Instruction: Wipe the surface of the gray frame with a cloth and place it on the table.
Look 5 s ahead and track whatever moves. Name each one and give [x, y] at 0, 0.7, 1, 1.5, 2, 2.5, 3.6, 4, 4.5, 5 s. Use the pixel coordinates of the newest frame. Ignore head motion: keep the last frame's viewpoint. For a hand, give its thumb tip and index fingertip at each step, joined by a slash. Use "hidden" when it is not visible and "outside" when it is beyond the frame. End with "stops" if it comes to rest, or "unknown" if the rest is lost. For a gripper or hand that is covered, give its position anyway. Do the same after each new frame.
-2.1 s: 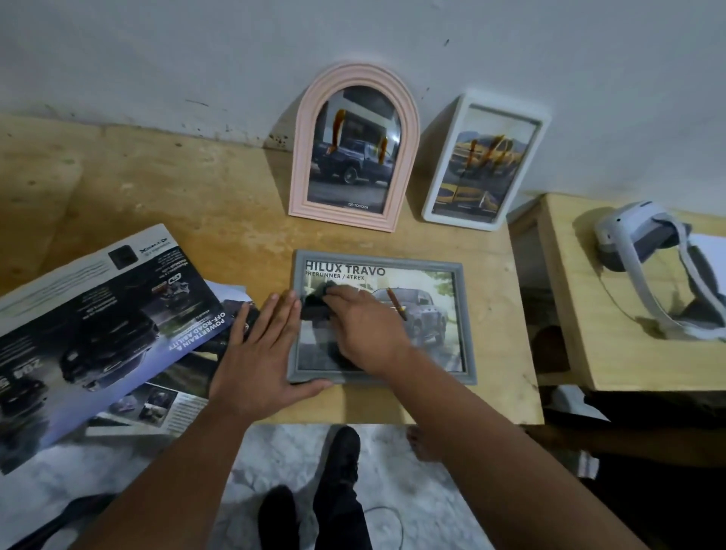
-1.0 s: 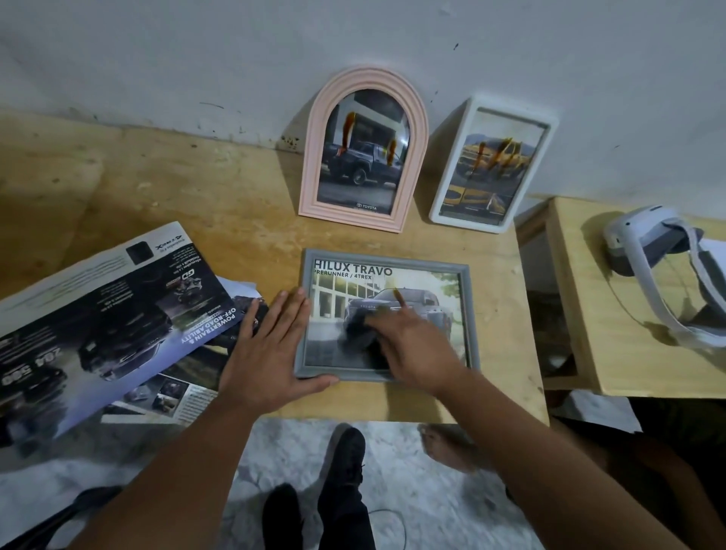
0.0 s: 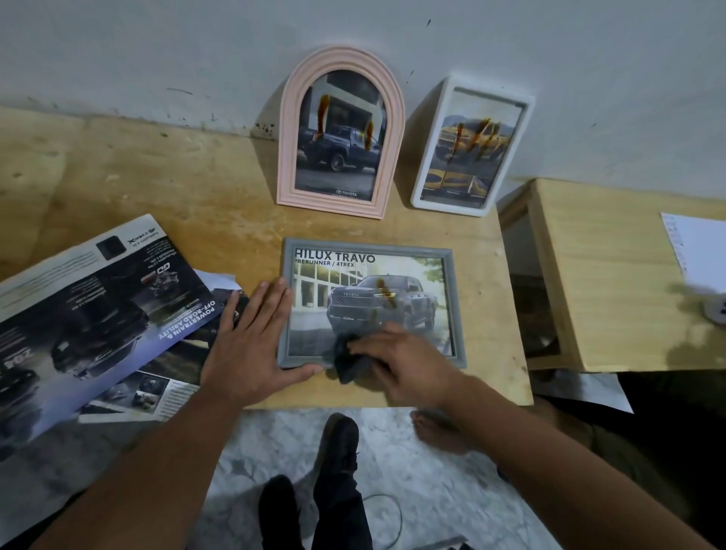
black cloth: [351, 358] [388, 309] [379, 324] [389, 318] [379, 325] [381, 287] [426, 335] [348, 353] [415, 289] [391, 289]
right hand: [375, 361]/[350, 347] [407, 295]/[383, 281] [403, 326]/[381, 314] [411, 318]/[390, 304] [403, 323]/[380, 309] [400, 294]/[385, 279] [447, 339]/[436, 319] [358, 367]/[353, 342] [429, 272]/[424, 260] [406, 284]/[397, 262]

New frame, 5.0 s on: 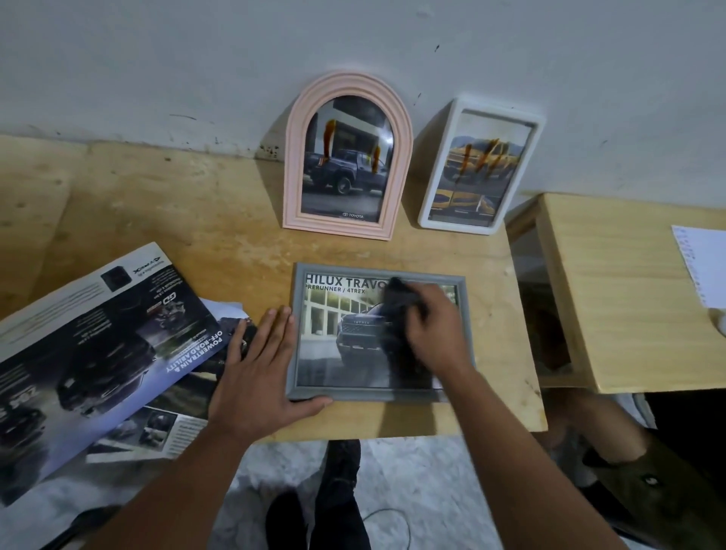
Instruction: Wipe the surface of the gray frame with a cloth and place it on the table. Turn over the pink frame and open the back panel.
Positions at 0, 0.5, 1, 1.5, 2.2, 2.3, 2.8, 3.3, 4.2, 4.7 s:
gray picture frame: [380, 333] [383, 333] [378, 332] [377, 333] [387, 352] [390, 351] [348, 318] [184, 241] [161, 147] [158, 143]
black cloth: [399, 312] [310, 326] [475, 341] [506, 352] [513, 351] stops
left hand: [329, 399]/[290, 320] [329, 397]/[289, 320] [330, 400]/[291, 320] [335, 395]/[293, 316] [326, 293]/[291, 292] [321, 297]/[291, 299] [249, 263]/[245, 315] outside/[40, 219] [62, 107]/[39, 111] [311, 178]/[284, 149]
right hand: [415, 310]/[406, 287] [328, 343]/[316, 322] [492, 329]/[478, 317] [524, 359]/[542, 328] [487, 371]/[477, 363] [492, 368]/[478, 360] [464, 325]/[452, 316] [300, 248]/[289, 216] [258, 169]/[273, 139] [393, 163]/[419, 141]

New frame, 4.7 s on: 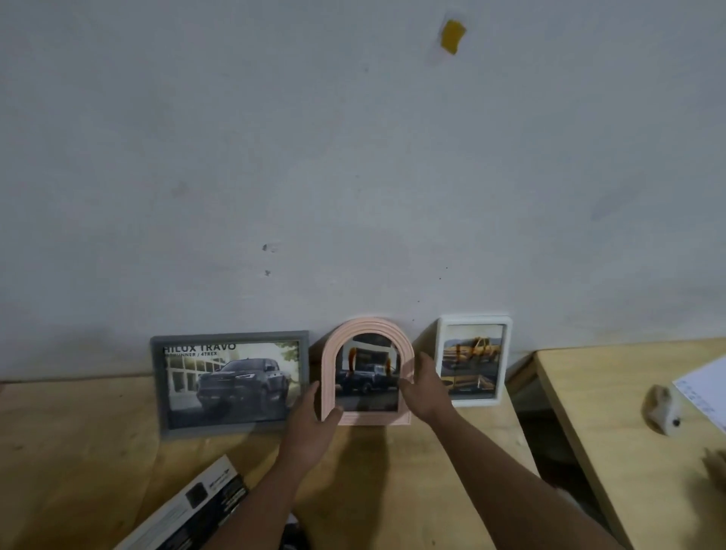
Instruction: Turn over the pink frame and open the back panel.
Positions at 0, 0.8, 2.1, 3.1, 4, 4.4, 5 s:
pink arched frame: [368, 373] [408, 484] outside outside outside outside outside
brown arched back panel: hidden hidden [398, 534] [400, 491] [373, 412] stops
arched truck picture with white back: [368, 373] [406, 480] hidden outside [393, 549] stops
left hand: [341, 407]/[320, 381] [363, 469]/[360, 461] outside outside outside outside outside
right hand: [399, 379]/[417, 354] [464, 481]/[458, 465] outside [473, 486]/[476, 478] outside/[441, 494] outside/[445, 500] outside/[442, 495]

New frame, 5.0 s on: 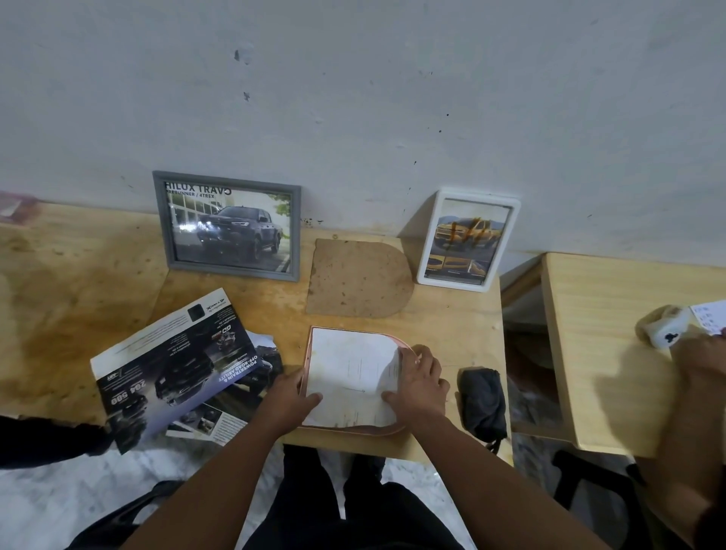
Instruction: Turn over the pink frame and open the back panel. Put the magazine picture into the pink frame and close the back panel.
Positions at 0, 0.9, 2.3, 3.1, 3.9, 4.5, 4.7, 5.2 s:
pink arched frame: [356, 381] [357, 381] [308, 358] stops
arched truck picture with white back: [353, 379] [349, 381] [190, 361] [148, 336] [154, 341] [139, 347] [127, 344] [130, 350]
dark purple car brochure page: [175, 367] [175, 367] [175, 367] [148, 359] [152, 346] [152, 353] [140, 352] [138, 353]
arched magazine car picture: [231, 408] [231, 408] [231, 408] [231, 408] [229, 389] [234, 385] [233, 370] [352, 354]
left hand: [324, 398]/[316, 377] [323, 397]/[316, 379] [145, 383]/[134, 376] [111, 381]/[94, 369] [169, 386]/[168, 350] [158, 391]/[157, 350] [167, 363]/[161, 337] [305, 340]/[304, 341]
right hand: [383, 392]/[404, 352] [388, 392]/[394, 357] [222, 329]/[241, 321] [160, 286]/[157, 284] [236, 383]/[254, 329] [244, 366]/[248, 321] [249, 344]/[254, 334] [377, 370]/[390, 356]

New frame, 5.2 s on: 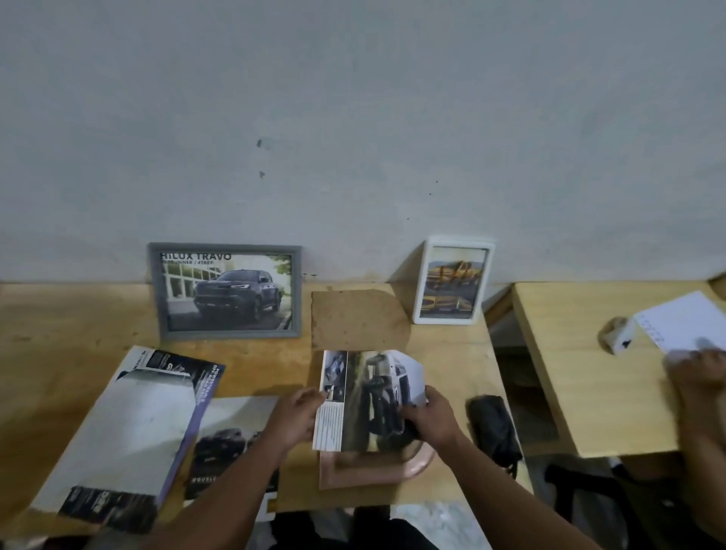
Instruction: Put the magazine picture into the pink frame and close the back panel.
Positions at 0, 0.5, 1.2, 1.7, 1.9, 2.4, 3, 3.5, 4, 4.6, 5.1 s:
pink arched frame: [372, 459] [378, 432] [379, 431] [379, 431] [379, 431] [379, 431] [381, 434] [376, 425] stops
brown arched back panel: [360, 320] [360, 320] [360, 320] [354, 324] [354, 323] [365, 331] [393, 410] [381, 429] stops
arched magazine car picture: [369, 401] [370, 433] [367, 440] [372, 446] [374, 444] [370, 436] [362, 471] hidden hidden hidden hidden
left hand: [327, 394]/[321, 396] [339, 435]/[331, 447] [336, 431]/[328, 413] [334, 428]/[326, 415] [335, 428]/[327, 414] [339, 435]/[335, 417] [329, 446]/[324, 427] [333, 445]/[325, 426] [337, 451]/[328, 432] [351, 474]/[337, 418] [349, 482]/[342, 415]
right hand: [399, 414]/[407, 398] [401, 432]/[425, 393] [396, 363]/[412, 360] [390, 344]/[399, 352] [390, 342]/[395, 348] [406, 355]/[411, 331] [448, 440]/[450, 420] [432, 456]/[438, 407] [420, 454]/[445, 405] [418, 465]/[418, 406] [415, 467]/[419, 395]

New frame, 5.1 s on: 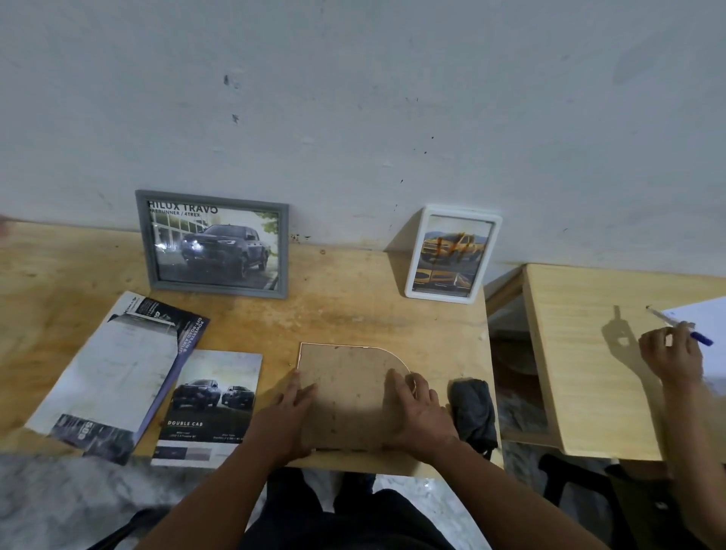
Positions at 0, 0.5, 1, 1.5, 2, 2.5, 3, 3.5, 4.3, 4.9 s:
left hand: [314, 445]/[316, 380] [313, 443]/[323, 383] [318, 442]/[325, 388] [313, 445]/[324, 392] [315, 443]/[323, 398] [308, 446]/[321, 397] [316, 430]/[316, 370] [312, 439]/[312, 385] [316, 415]/[323, 368] [334, 404]/[319, 368]
right hand: [381, 440]/[397, 371] [393, 397]/[407, 368] [390, 408]/[402, 373] [389, 419]/[397, 382] [386, 444]/[393, 382] [393, 439]/[388, 382] [395, 426]/[403, 358] [386, 424]/[402, 359] [388, 421]/[402, 360] [419, 378]/[414, 392]

